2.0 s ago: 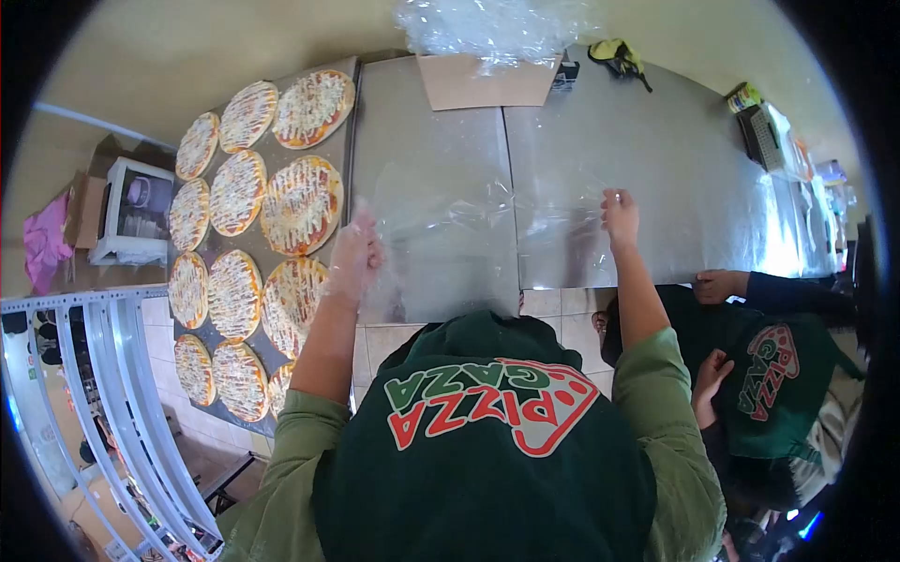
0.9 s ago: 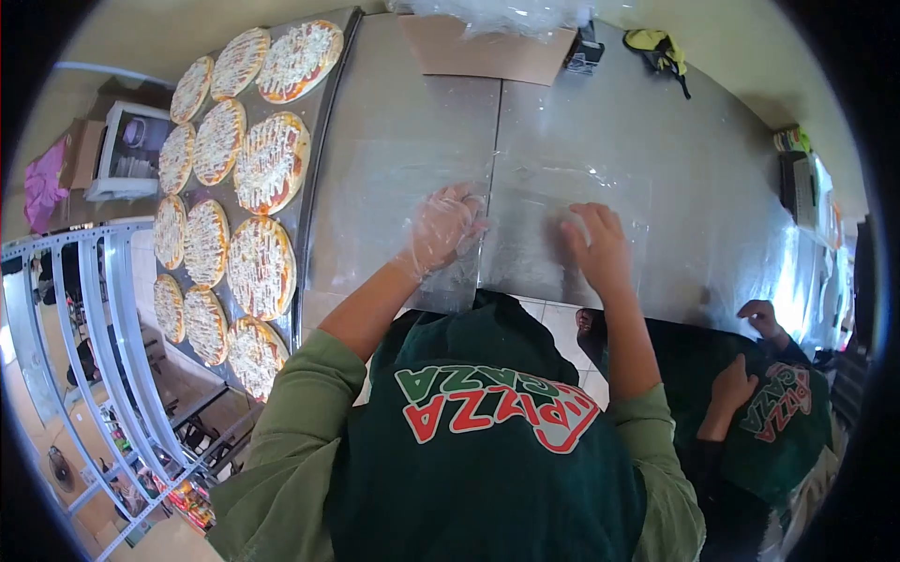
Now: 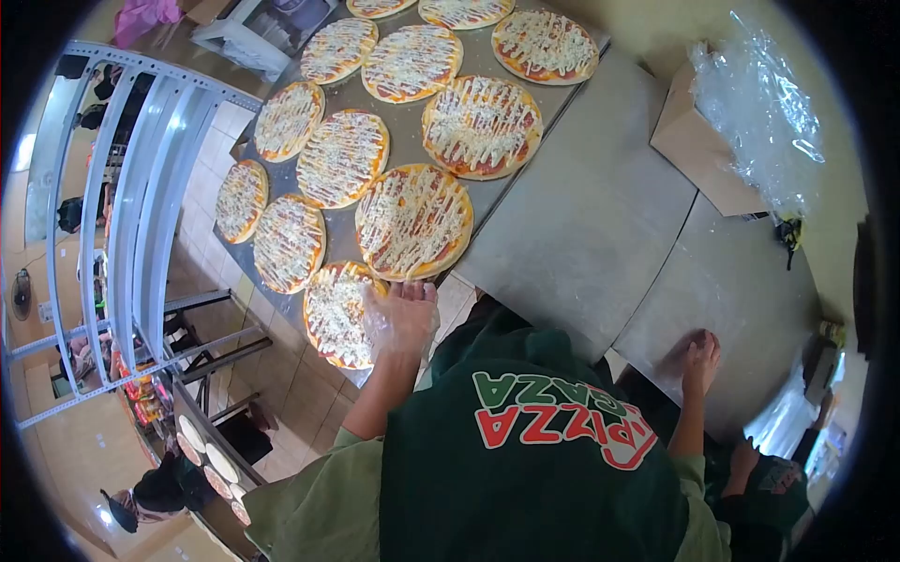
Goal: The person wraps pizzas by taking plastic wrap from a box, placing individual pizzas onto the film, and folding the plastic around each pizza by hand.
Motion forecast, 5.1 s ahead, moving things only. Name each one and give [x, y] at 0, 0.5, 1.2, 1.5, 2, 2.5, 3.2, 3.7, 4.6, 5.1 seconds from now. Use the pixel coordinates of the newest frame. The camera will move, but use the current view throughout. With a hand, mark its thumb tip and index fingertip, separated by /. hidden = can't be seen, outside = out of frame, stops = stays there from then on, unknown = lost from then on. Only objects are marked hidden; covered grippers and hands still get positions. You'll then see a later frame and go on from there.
cheese-topped pizza: [413, 222] [504, 244] [623, 281] [664, 295] [664, 295] [664, 295] [664, 295] [664, 295] [710, 340] [738, 373]
clear plastic film sheet: [598, 288] [598, 288] [598, 288] [598, 288] [605, 276] [630, 287] [644, 294] [636, 287] [703, 339] [740, 373]
right hand: [696, 345]/[709, 330] [690, 344]/[708, 327] [707, 345]/[719, 331] [711, 343]/[721, 334] [513, 268]/[516, 256] [666, 353]/[666, 354] [715, 364]/[719, 358] [583, 315]/[591, 299] [729, 356]/[730, 352] [763, 342]/[780, 341]

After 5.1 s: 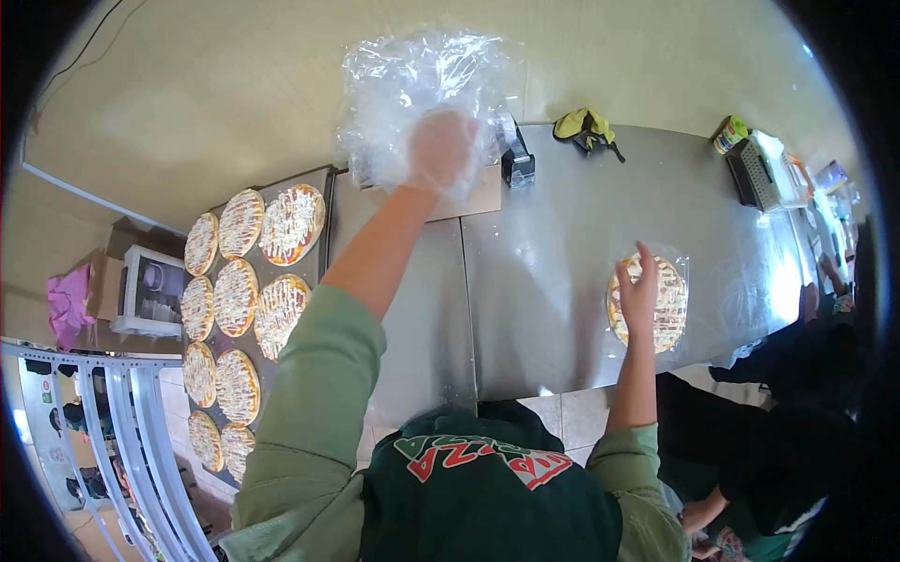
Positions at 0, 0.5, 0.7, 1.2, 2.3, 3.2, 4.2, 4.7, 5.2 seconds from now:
clear plastic film sheet: hidden [344, 123] [329, 172] [220, 203] [393, 344] [389, 329] [449, 343] [418, 343] [438, 350]
left hand: [481, 124]/[457, 126] [305, 146]/[312, 145] [295, 186]/[301, 176] [141, 258]/[150, 226] [349, 362]/[354, 365] [306, 330]/[317, 353] [392, 335]/[396, 338] [343, 331]/[351, 360] [297, 323]/[307, 344]
right hand: [620, 265]/[640, 242] [391, 152]/[371, 124] [412, 148]/[398, 128] [444, 133]/[448, 122] [357, 361]/[370, 364] [397, 338]/[393, 346] [481, 309]/[479, 301] [410, 344]/[402, 354] [530, 293]/[518, 295]

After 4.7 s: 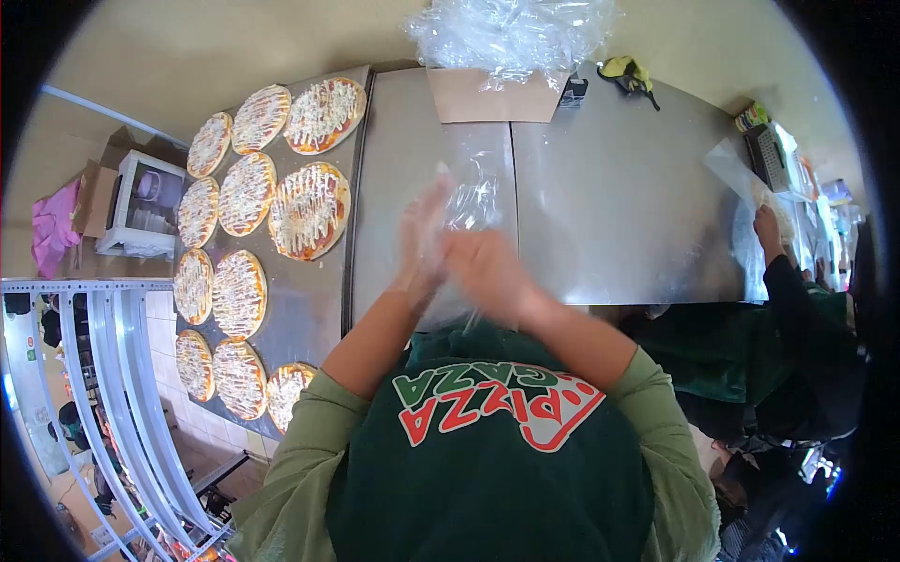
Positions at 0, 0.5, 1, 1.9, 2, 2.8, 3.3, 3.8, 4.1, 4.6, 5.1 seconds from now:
cheese-topped pizza: [309, 211] [309, 211] [309, 211] [309, 211] [309, 211] [310, 209] [320, 193] [515, 243] [525, 241] [512, 241] [512, 241]
clear plastic film sheet: [471, 232] [480, 248] [501, 255] [500, 255] [500, 255] [500, 255] [500, 255] [500, 255] [500, 255] [500, 261] [514, 245]
left hand: [435, 176]/[433, 215] [359, 180]/[368, 204] [415, 213]/[403, 196] [533, 274]/[519, 204] [532, 263]/[514, 202] [255, 269]/[296, 257] [288, 200]/[310, 177] [477, 219]/[508, 212] [480, 230]/[507, 229] [400, 215]/[387, 215] [386, 176]/[394, 180]
right hand: [501, 204]/[487, 217] [588, 193]/[576, 194] [609, 220]/[616, 209] [634, 232]/[650, 211] [632, 218]/[645, 193] [553, 260]/[555, 236] [568, 252]/[580, 226] [594, 244]/[593, 229] [593, 243]/[590, 230] [394, 329]/[388, 307] [511, 284]/[512, 285]

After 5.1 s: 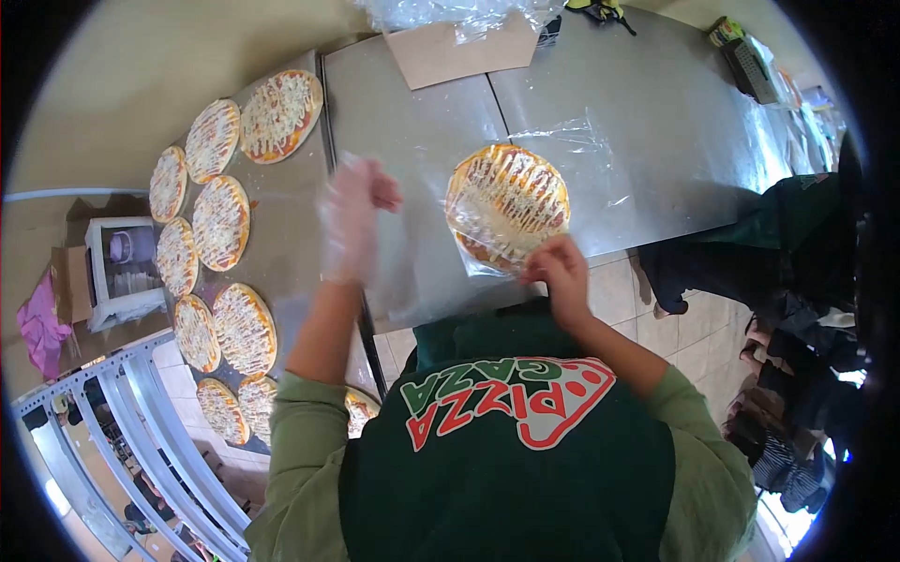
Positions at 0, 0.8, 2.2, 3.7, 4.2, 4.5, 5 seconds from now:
cheese-topped pizza: [508, 207] [508, 207] [508, 207] [665, 161] [690, 158] stops
clear plastic film sheet: [520, 204] [526, 199] [542, 197] [665, 164] [693, 158] stops
clear plastic film sheet: hidden hidden hidden hidden outside [391, 50] [376, 187]
left hand: [371, 166]/[380, 169] [586, 203]/[586, 144] [552, 112]/[539, 61] [631, 14]/outside outside [332, 63]/[341, 60] [336, 201]/[346, 198]
right hand: [538, 254]/[539, 254] [605, 209]/[610, 208] [602, 205]/[598, 194] [693, 159]/[703, 152] [631, 71]/[658, 39] [399, 74]/[428, 8] [432, 177]/[433, 151]

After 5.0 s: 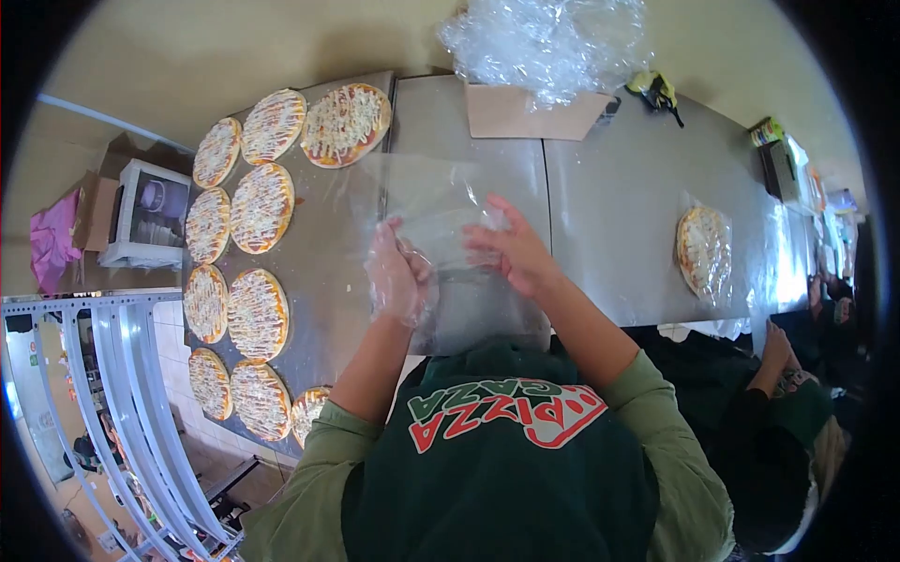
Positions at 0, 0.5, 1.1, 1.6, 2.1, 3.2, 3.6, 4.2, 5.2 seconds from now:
clear plastic film sheet: [429, 225] [508, 273] [495, 248] [475, 240] [459, 225] [525, 285] [523, 271] stops
left hand: [391, 227]/[399, 226] [529, 247]/[525, 229] [519, 189]/[496, 182] [509, 242]/[507, 247] [400, 250]/[421, 279] [532, 308]/[534, 245] [544, 280]/[537, 212] [350, 437]/[336, 437] unknown
right hand: [481, 230]/[485, 205] [555, 252]/[561, 214] [611, 235]/[571, 242] [554, 244]/[529, 233] [562, 236]/[553, 242] [662, 242]/[672, 236] [614, 286]/[621, 234] [612, 279]/[596, 248] [616, 270]/[613, 244]

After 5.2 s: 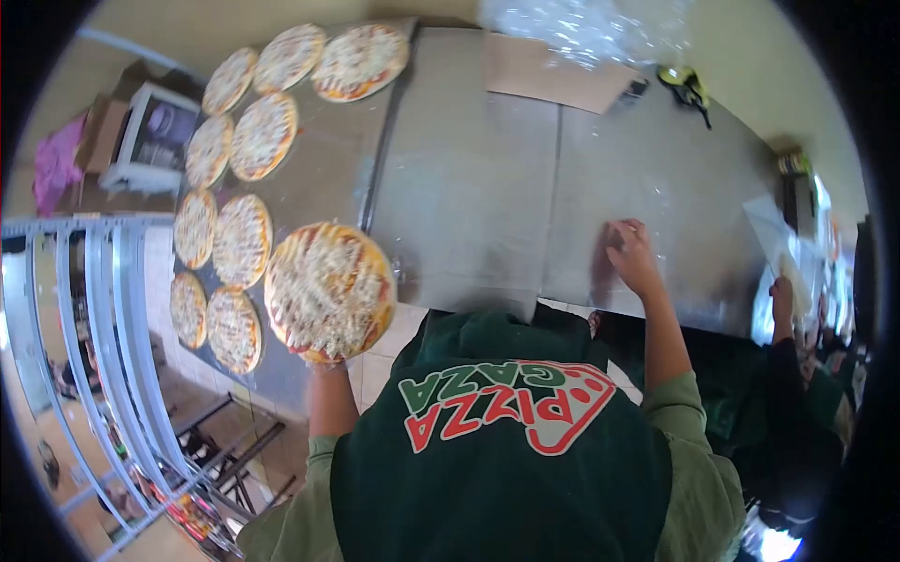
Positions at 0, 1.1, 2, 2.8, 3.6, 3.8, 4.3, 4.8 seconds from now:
cheese-topped pizza: hidden [551, 227] [551, 227] [551, 227] [551, 227] [551, 227] [624, 234] [691, 253]
clear plastic film sheet: [527, 239] [521, 237] [562, 229] [595, 230] [547, 229] [546, 229] [627, 238] [693, 255]
right hand: [616, 250]/[616, 223] [407, 294]/[407, 276] [606, 282]/[622, 278] [667, 276]/[671, 271] [528, 283]/[526, 273] [618, 230]/[619, 230] [664, 244]/[661, 236] [680, 257]/[704, 244]

